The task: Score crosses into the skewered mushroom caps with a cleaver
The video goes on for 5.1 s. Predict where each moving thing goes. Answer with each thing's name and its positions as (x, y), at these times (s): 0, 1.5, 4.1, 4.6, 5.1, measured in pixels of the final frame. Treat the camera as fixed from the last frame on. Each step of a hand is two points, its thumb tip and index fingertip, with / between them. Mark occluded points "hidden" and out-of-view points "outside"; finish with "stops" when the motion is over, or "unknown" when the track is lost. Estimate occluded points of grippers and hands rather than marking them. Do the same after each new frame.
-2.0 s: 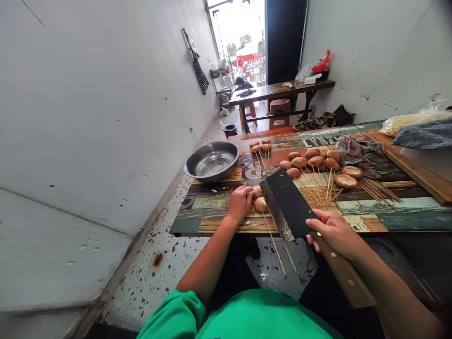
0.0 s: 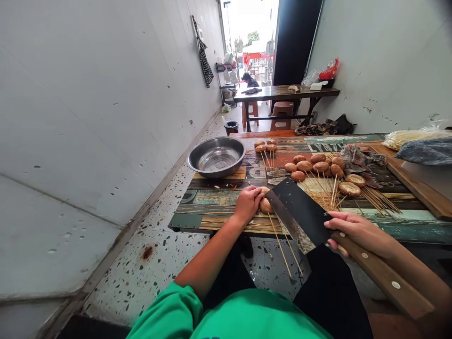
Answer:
cleaver with wooden handle: (321, 229) (272, 208) (348, 251) (305, 238) (305, 237)
skewered pair of mushroom caps: (266, 200) (265, 195) (251, 205) stops
left hand: (263, 194)/(264, 191) (256, 199)/(261, 195) (247, 212)/(247, 198) (258, 207)/(255, 198) (258, 207)/(256, 199)
right hand: (320, 226)/(329, 226) (298, 233)/(287, 231) (350, 258)/(351, 272) (308, 237)/(316, 246) (308, 235)/(315, 242)

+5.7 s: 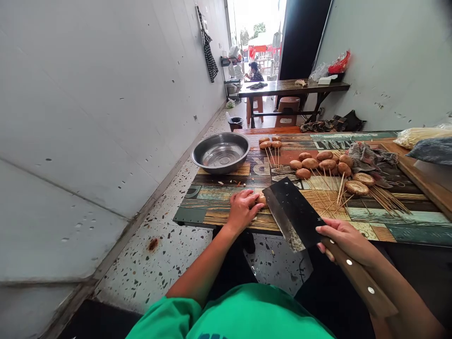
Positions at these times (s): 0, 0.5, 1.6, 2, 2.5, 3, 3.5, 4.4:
cleaver with wooden handle: (311, 231) (296, 223) (279, 223) (277, 222) (315, 231) (320, 237) (323, 235) (328, 233)
left hand: (262, 204)/(261, 196) (263, 207)/(261, 197) (255, 207)/(260, 203) (255, 207)/(259, 205) (262, 208)/(261, 199) (263, 208)/(262, 198) (262, 208)/(263, 198) (238, 188)/(240, 188)
right hand: (312, 227)/(322, 231) (315, 243)/(308, 242) (304, 252)/(290, 236) (302, 252)/(288, 234) (321, 226)/(325, 235) (320, 237)/(326, 239) (322, 228)/(329, 229) (333, 230)/(336, 229)

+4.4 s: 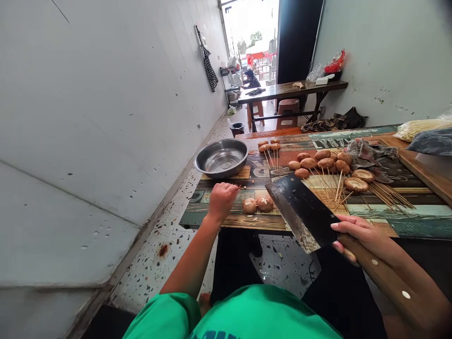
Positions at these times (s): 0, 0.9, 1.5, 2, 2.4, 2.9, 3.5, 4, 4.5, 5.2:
cleaver with wooden handle: (323, 229) (290, 236) (286, 228) (284, 226) (276, 228) (266, 232) (260, 230) (267, 211) (293, 233) (298, 235)
skewered pair of mushroom caps: (257, 205) (248, 205) (247, 205) (247, 205) (257, 205) (258, 204) (259, 204) (255, 207) (251, 209) (249, 209)
left hand: (237, 190)/(240, 190) (250, 209)/(248, 200) (248, 208)/(249, 201) (249, 208)/(249, 201) (248, 212)/(248, 204) (244, 213)/(248, 209) (242, 213)/(245, 211) (250, 213)/(247, 207) stops
right hand: (327, 225)/(332, 225) (292, 234)/(299, 242) (288, 227)/(294, 233) (287, 223)/(292, 228) (299, 249)/(291, 244) (299, 265)/(282, 249) (286, 257)/(274, 242) (286, 232)/(281, 232) (295, 232)/(303, 238) (300, 230)/(305, 234)

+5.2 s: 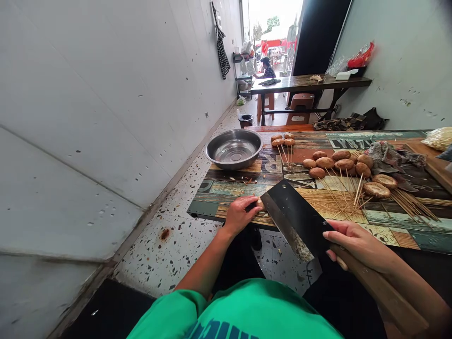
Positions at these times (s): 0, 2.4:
cleaver with wooden handle: (315, 237) (342, 250)
left hand: (261, 208)/(260, 200) (256, 187)/(254, 196)
right hand: (319, 232)/(322, 237) (349, 248)/(353, 253)

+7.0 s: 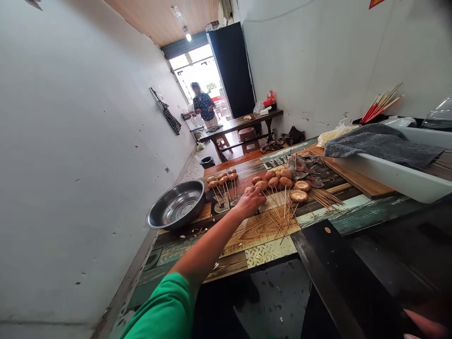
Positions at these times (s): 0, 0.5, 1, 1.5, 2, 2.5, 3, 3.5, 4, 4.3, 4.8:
cleaver with wooden handle: hidden hidden (307, 267) (259, 273) (261, 271) (257, 263) (260, 260) (237, 266) (236, 270) stops
skewered pair of mushroom caps: (257, 187) (236, 220) (215, 235) (218, 235) (217, 234) (217, 234) (219, 235) stops
left hand: (261, 203)/(263, 204) (246, 239)/(244, 239) (224, 257)/(234, 242) (224, 247)/(221, 236) (221, 247)/(220, 236) (221, 246)/(221, 236) (223, 248)/(221, 237) (222, 250)/(223, 244) (221, 250)/(224, 247) unknown

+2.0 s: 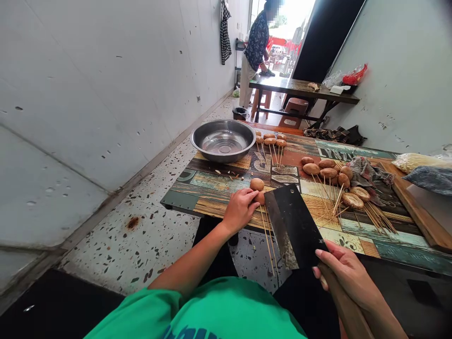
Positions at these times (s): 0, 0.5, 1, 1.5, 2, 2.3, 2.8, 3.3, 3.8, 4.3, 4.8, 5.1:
cleaver with wooden handle: (305, 247) (302, 238) (311, 238) (282, 230) (282, 232) (281, 231) (281, 232) (281, 232) (277, 228) (277, 222) (313, 252) (314, 252)
left hand: (258, 203)/(261, 193) (259, 202)/(262, 194) (260, 205)/(261, 194) (258, 206)/(260, 201) (258, 205)/(260, 204) unknown
right hand: (313, 248)/(317, 258) (308, 239)/(311, 247) (318, 253)/(313, 255) (311, 268)/(299, 255) (318, 279)/(300, 255) (314, 279)/(299, 256) (314, 280)/(298, 256) (316, 284)/(298, 256) (307, 272)/(294, 252) (309, 268)/(293, 247) (321, 254)/(325, 261) (321, 255)/(325, 259)

